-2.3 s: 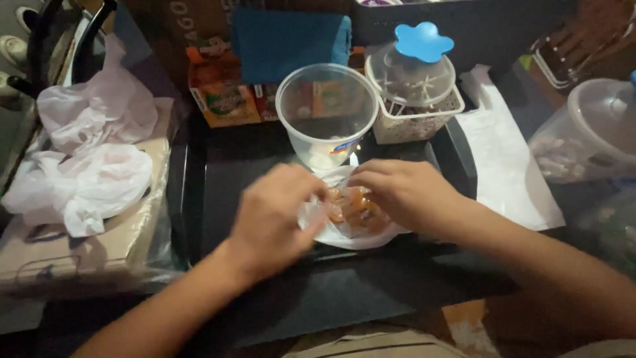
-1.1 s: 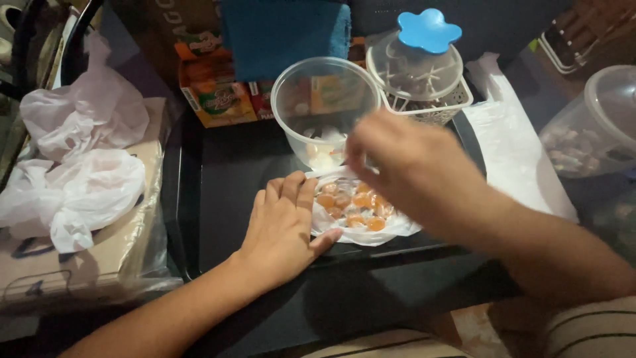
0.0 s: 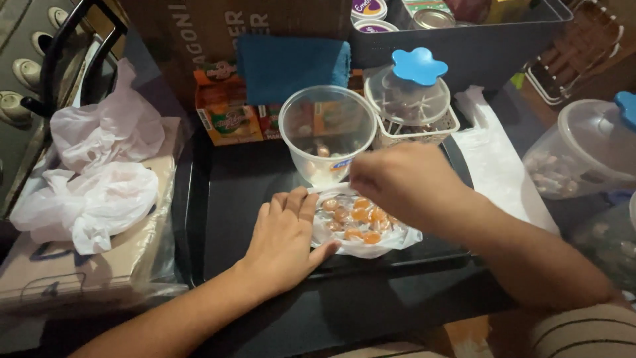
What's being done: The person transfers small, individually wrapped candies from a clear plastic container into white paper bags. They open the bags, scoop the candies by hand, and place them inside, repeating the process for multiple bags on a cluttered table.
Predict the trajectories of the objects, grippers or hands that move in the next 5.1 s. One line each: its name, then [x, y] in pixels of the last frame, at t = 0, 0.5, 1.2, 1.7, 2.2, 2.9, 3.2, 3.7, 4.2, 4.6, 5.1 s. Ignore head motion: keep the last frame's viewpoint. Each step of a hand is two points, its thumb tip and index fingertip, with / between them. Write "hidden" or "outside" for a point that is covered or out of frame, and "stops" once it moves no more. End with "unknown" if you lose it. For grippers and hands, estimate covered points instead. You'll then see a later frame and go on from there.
white plastic bag: [362, 224] [358, 217] [364, 221] [350, 229] [363, 221] [363, 222] [362, 221] [345, 227] [362, 223] [352, 222] [361, 221]
right hand: [360, 183]/[358, 175] [336, 224]/[333, 208] [364, 172]/[359, 166] [337, 229]/[330, 210] [364, 174]/[358, 164] [351, 150]/[334, 142] [354, 157]/[355, 158] [358, 221]/[348, 211] [368, 194]/[366, 199] [370, 194]/[362, 187] [370, 186]/[367, 181]

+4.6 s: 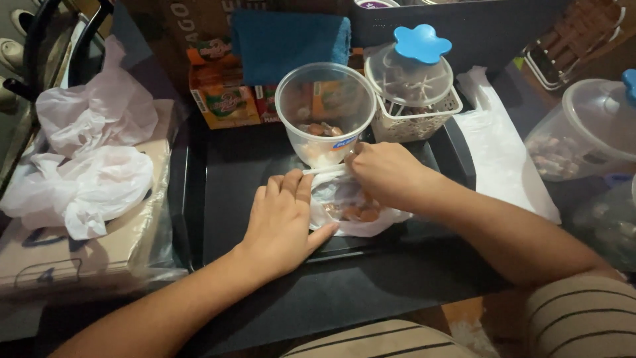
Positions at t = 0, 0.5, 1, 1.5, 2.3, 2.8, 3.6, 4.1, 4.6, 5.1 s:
white plastic bag: [353, 204] [362, 203] [362, 205] [362, 201] [361, 201] [350, 202] [360, 201] [337, 203] [343, 206] [336, 199]
wrapped orange candy: hidden hidden hidden hidden hidden hidden hidden hidden [366, 219] [355, 171]
right hand: [370, 176]/[362, 169] [372, 165]/[369, 160] [361, 188]/[350, 180] [356, 141]/[355, 115] [355, 151]/[347, 141] [341, 212]/[335, 199] [368, 110]/[353, 83] [360, 215]/[348, 203] [344, 194]/[342, 195] [365, 212]/[362, 209]

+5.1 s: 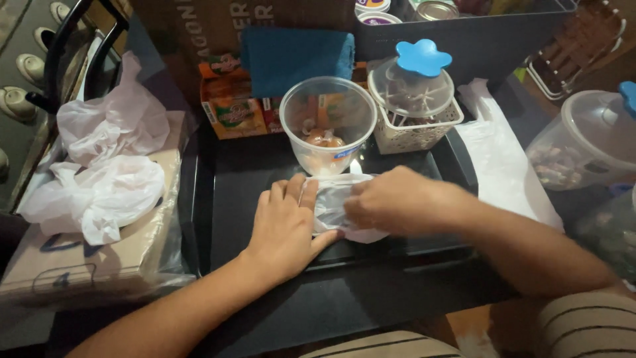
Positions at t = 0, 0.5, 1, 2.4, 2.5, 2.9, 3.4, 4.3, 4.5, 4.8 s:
white plastic bag: [340, 207] [354, 207] [328, 200] [351, 202] [351, 201] [347, 179] [365, 210] [365, 186] [364, 193] [363, 184]
wrapped orange candy: [358, 180] [341, 115] hidden hidden hidden hidden hidden hidden hidden hidden
left hand: [335, 234]/[310, 182] [339, 235]/[337, 232] [333, 226]/[330, 226] [328, 226]/[325, 232] [328, 229]/[325, 231] [332, 231]/[323, 221] [341, 213]/[357, 209] [361, 151]/[361, 150] [364, 156]/[363, 156] [334, 133]/[346, 131]
right hand: [368, 220]/[365, 217] [359, 138]/[355, 93] [364, 206]/[355, 197] [381, 126]/[381, 118] [373, 124]/[364, 70] [395, 138]/[404, 138] [392, 201]/[384, 190] [394, 205]/[405, 181] [387, 200]/[393, 190] [401, 203]/[413, 212]

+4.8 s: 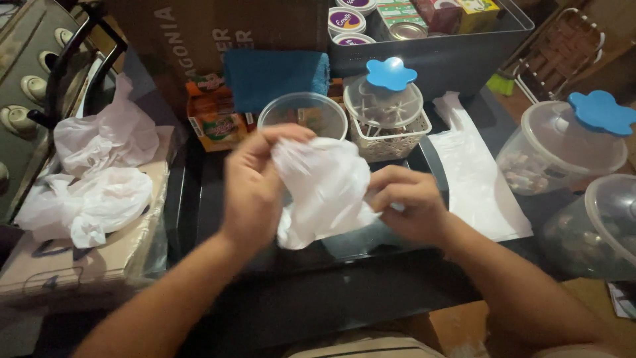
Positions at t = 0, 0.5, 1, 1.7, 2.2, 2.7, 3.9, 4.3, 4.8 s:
white plastic bag: [323, 189] [324, 172] [379, 185] [381, 190] [394, 209] [378, 201] [366, 202] [381, 205] [388, 214]
left hand: [293, 144]/[305, 142] [208, 113]/[237, 91] [277, 164]/[281, 150] [288, 207]/[284, 210] [283, 240]/[263, 242] [272, 216]/[241, 218] [260, 232]/[288, 243] [279, 215]/[272, 228] [281, 285]/[277, 264]
right hand: [361, 207]/[371, 215] [393, 176]/[404, 189] [458, 148]/[461, 172] [418, 154]/[440, 168] [438, 157]/[447, 172] [441, 151]/[444, 160] [405, 172]/[433, 173] [427, 161]/[432, 174] [423, 159]/[425, 172]

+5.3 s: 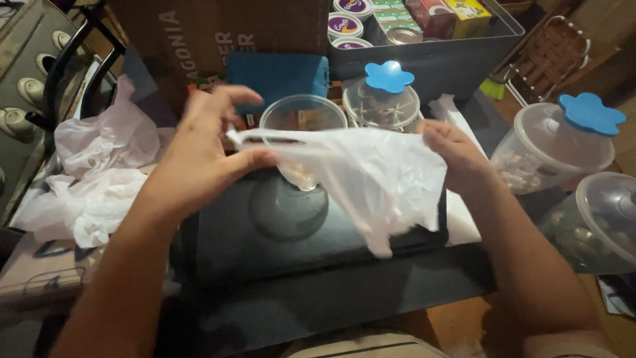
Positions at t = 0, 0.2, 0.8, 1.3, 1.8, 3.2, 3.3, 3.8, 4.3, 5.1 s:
white plastic bag: [373, 179] [362, 182] [332, 209] [360, 203] [363, 209] [355, 154] [351, 141] [351, 114] [533, 124] [570, 150]
left hand: [278, 157]/[262, 103] [288, 151]/[283, 94] [311, 198]/[347, 176] [311, 181]/[313, 170] [255, 194]/[249, 189] [218, 120]/[210, 84] [210, 100]/[189, 67] [242, 127]/[242, 123] [330, 178]/[338, 167] [445, 190]/[436, 184]
right hand: [426, 133]/[425, 151] [403, 133]/[387, 145] [365, 222]/[362, 179] [396, 175]/[405, 169] [448, 146]/[438, 155] [421, 145]/[425, 95] [424, 150]/[434, 91] [422, 161]/[448, 76] [499, 210]/[515, 191] [508, 207]/[496, 186]

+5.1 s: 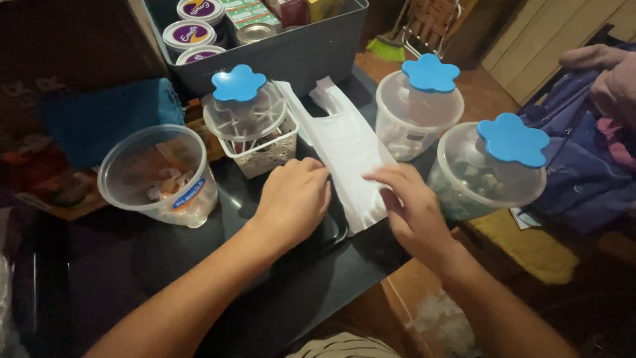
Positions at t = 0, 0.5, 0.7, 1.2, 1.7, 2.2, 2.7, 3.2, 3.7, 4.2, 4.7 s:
white plastic bag: [348, 154] [366, 148] [362, 150] [356, 147] [364, 150] [355, 153] [317, 187] stops
knotted white plastic bag: outside outside outside outside outside outside outside outside outside [130, 297] [131, 307]
left hand: [329, 187]/[322, 182] [350, 165]/[341, 160] [314, 141]/[308, 132] [373, 138]/[359, 126] [349, 112]/[333, 100] [359, 155]/[342, 114] [149, 317]/[104, 274] outside [111, 271]/[99, 267] [182, 258]/[168, 243] [188, 275]/[187, 267]
right hand: [382, 190]/[364, 174] [350, 210]/[342, 184] [346, 222]/[339, 189] [347, 215]/[345, 190] [345, 216]/[338, 189] [351, 218]/[351, 187] [310, 222]/[297, 204] [230, 284]/[213, 277] [173, 282]/[160, 247] [221, 233]/[218, 234] [210, 273]/[204, 265]

